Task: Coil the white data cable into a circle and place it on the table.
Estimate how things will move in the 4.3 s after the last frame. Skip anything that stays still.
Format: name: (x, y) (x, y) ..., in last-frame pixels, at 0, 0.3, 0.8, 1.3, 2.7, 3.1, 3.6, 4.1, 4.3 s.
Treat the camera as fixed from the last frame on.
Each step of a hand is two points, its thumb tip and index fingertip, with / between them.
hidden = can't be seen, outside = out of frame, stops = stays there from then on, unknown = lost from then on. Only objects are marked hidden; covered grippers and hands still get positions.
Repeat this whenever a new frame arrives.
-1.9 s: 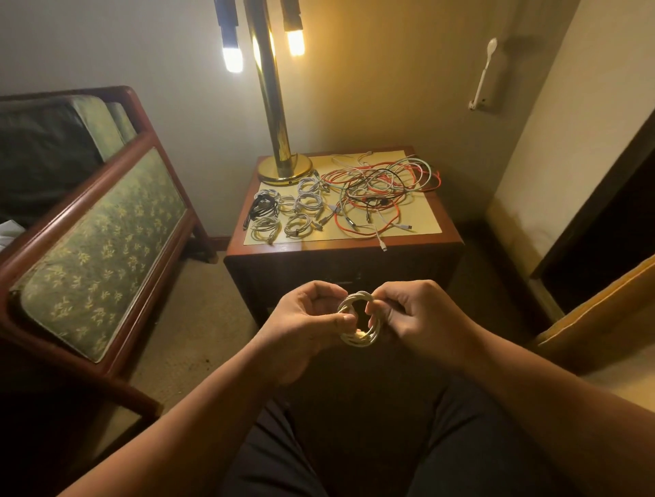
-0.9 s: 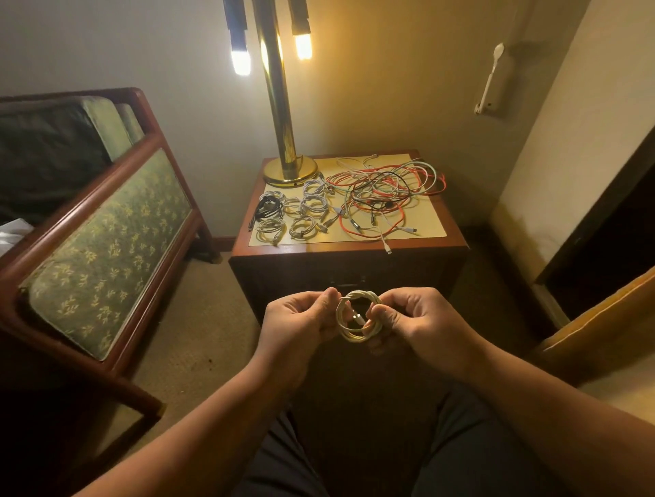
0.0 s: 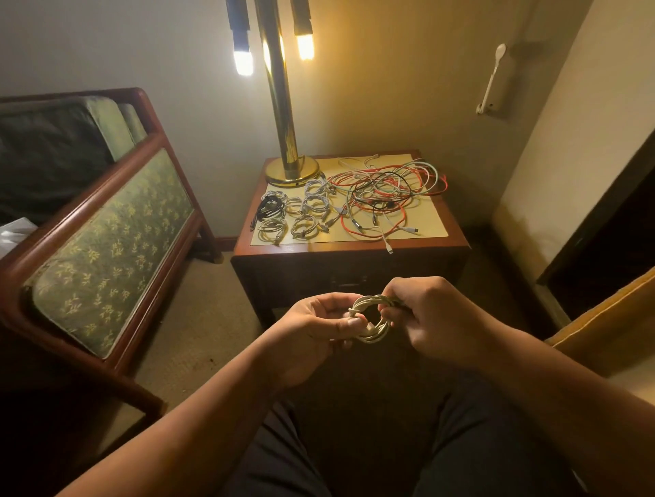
white data cable: (370, 318) (371, 321) (381, 326) (382, 325) (363, 324) (342, 284) (299, 179) (290, 174) (293, 173)
left hand: (362, 325)/(371, 303) (369, 325)/(378, 302) (357, 318)/(357, 304) (360, 311)/(357, 303) (345, 318)/(348, 320) (323, 290)/(326, 292) (287, 191)/(288, 193) (279, 179)/(269, 184) (288, 161)/(279, 169)
right hand: (385, 318)/(378, 315) (382, 321)/(380, 319) (377, 323)/(371, 323) (382, 335)/(351, 305) (371, 299)/(357, 314) (378, 252)/(391, 235) (361, 233)/(375, 210) stops

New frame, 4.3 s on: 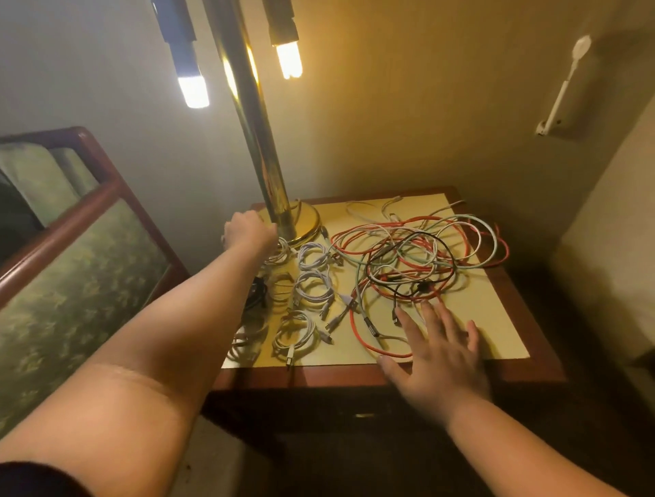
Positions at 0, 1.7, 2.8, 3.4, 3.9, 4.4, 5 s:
white data cable: (274, 251) (267, 268) stops
white data cable: hidden (356, 410) outside outside outside outside outside
left hand: (274, 221)/(262, 232) (229, 485)/(241, 447) outside outside outside outside outside
right hand: (382, 349)/(400, 301) (544, 376)/(501, 406) outside outside outside outside outside

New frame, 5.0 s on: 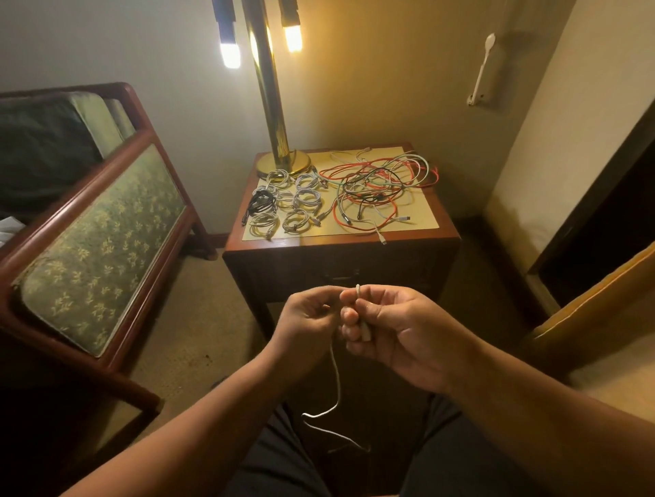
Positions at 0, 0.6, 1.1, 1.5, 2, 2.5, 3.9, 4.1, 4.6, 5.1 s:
white data cable: (346, 328) (359, 313) (365, 319) (380, 312) (378, 315) (362, 321) (366, 320) (370, 323) (357, 315) (366, 317)
left hand: (351, 307)/(363, 293) (356, 275)/(360, 304) (363, 310)/(372, 339) (377, 288)/(379, 321) (371, 317)/(377, 356) (335, 273)/(333, 307) (347, 291)/(353, 288) (344, 293)/(350, 281) (340, 289)/(349, 291) (363, 304)/(384, 300)
right hand: (352, 303)/(332, 300) (372, 306)/(356, 314) (374, 290)/(357, 291) (392, 287)/(377, 300) (378, 281)/(364, 283) (361, 304)/(346, 328) (372, 290)/(357, 313) (372, 299)/(375, 324) (371, 296)/(366, 319) (377, 308)/(369, 309)

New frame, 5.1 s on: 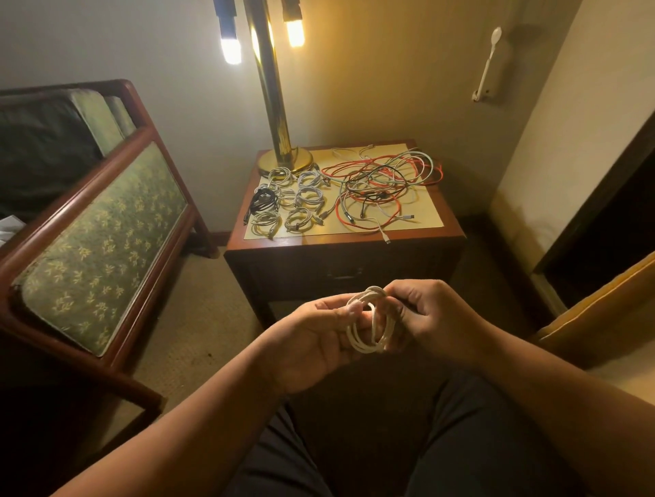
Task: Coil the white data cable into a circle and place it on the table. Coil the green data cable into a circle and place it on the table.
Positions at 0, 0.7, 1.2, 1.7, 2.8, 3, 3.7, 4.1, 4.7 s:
white data cable: (370, 320) (363, 327) (375, 315) (359, 309) (370, 311) (364, 319) (327, 275) (327, 205) (322, 193)
left hand: (367, 306)/(388, 302) (343, 307)/(341, 305) (337, 303)/(345, 303) (340, 285)/(349, 296) (346, 311)/(360, 294) (347, 320)/(350, 310) (314, 278)/(310, 271) (315, 204)/(315, 199) (316, 180)/(317, 177)
right hand: (381, 310)/(373, 311) (382, 335)/(378, 336) (391, 324)/(388, 322) (372, 318)/(369, 320) (387, 306)/(382, 318) (380, 313)/(379, 320) (397, 224)/(409, 212) (379, 205)/(397, 189) (381, 203)/(398, 186)

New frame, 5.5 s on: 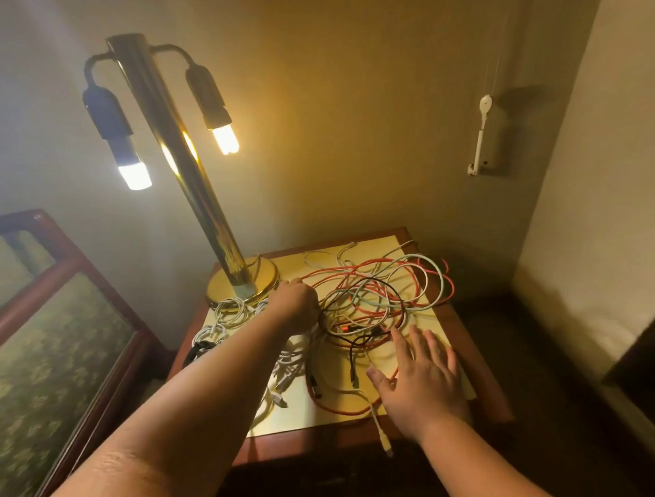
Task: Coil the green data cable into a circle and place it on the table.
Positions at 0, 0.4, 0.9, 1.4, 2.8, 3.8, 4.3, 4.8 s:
pale green data cable: (381, 294) (365, 276) (327, 204) (289, 243) outside outside outside outside
left hand: (319, 308)/(317, 306) (313, 240)/(310, 242) (266, 174)/(273, 174) (233, 226)/(238, 224) outside outside outside unknown
right hand: (372, 360)/(396, 319) (368, 368)/(391, 326) (371, 360)/(396, 326) (383, 364)/(385, 353) unknown

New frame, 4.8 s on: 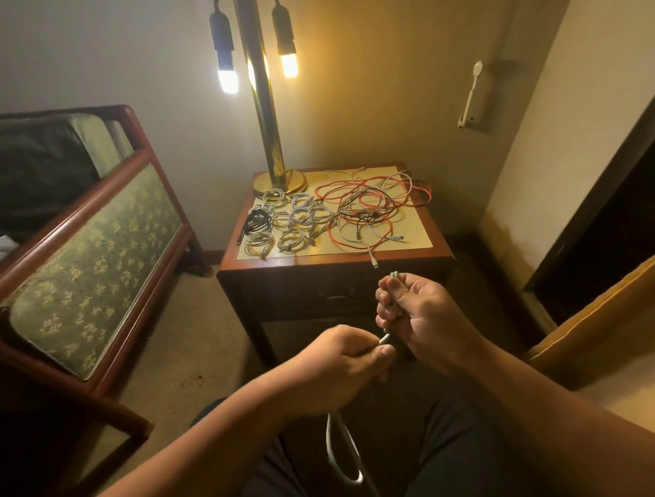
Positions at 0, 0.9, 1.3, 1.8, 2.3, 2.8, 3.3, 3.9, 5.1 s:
pale green data cable: (384, 336) (370, 332) (401, 327) (367, 331) (350, 323) (357, 318) (356, 327) (356, 328) (387, 302)
left hand: (395, 346)/(387, 378) (369, 334)/(366, 363) (384, 368)/(393, 374) (346, 325)/(357, 336) (340, 319)/(350, 335) (353, 325)/(350, 324) (343, 315)/(344, 326) (345, 351)/(352, 327) (365, 330)/(369, 348)
right hand: (387, 280)/(374, 290) (383, 282)/(372, 284) (409, 276)/(392, 283) (377, 318)/(368, 323) (363, 338)/(353, 353) (359, 324)/(345, 338) (354, 341)/(355, 352) (361, 326)/(356, 344) (390, 302)/(382, 307)

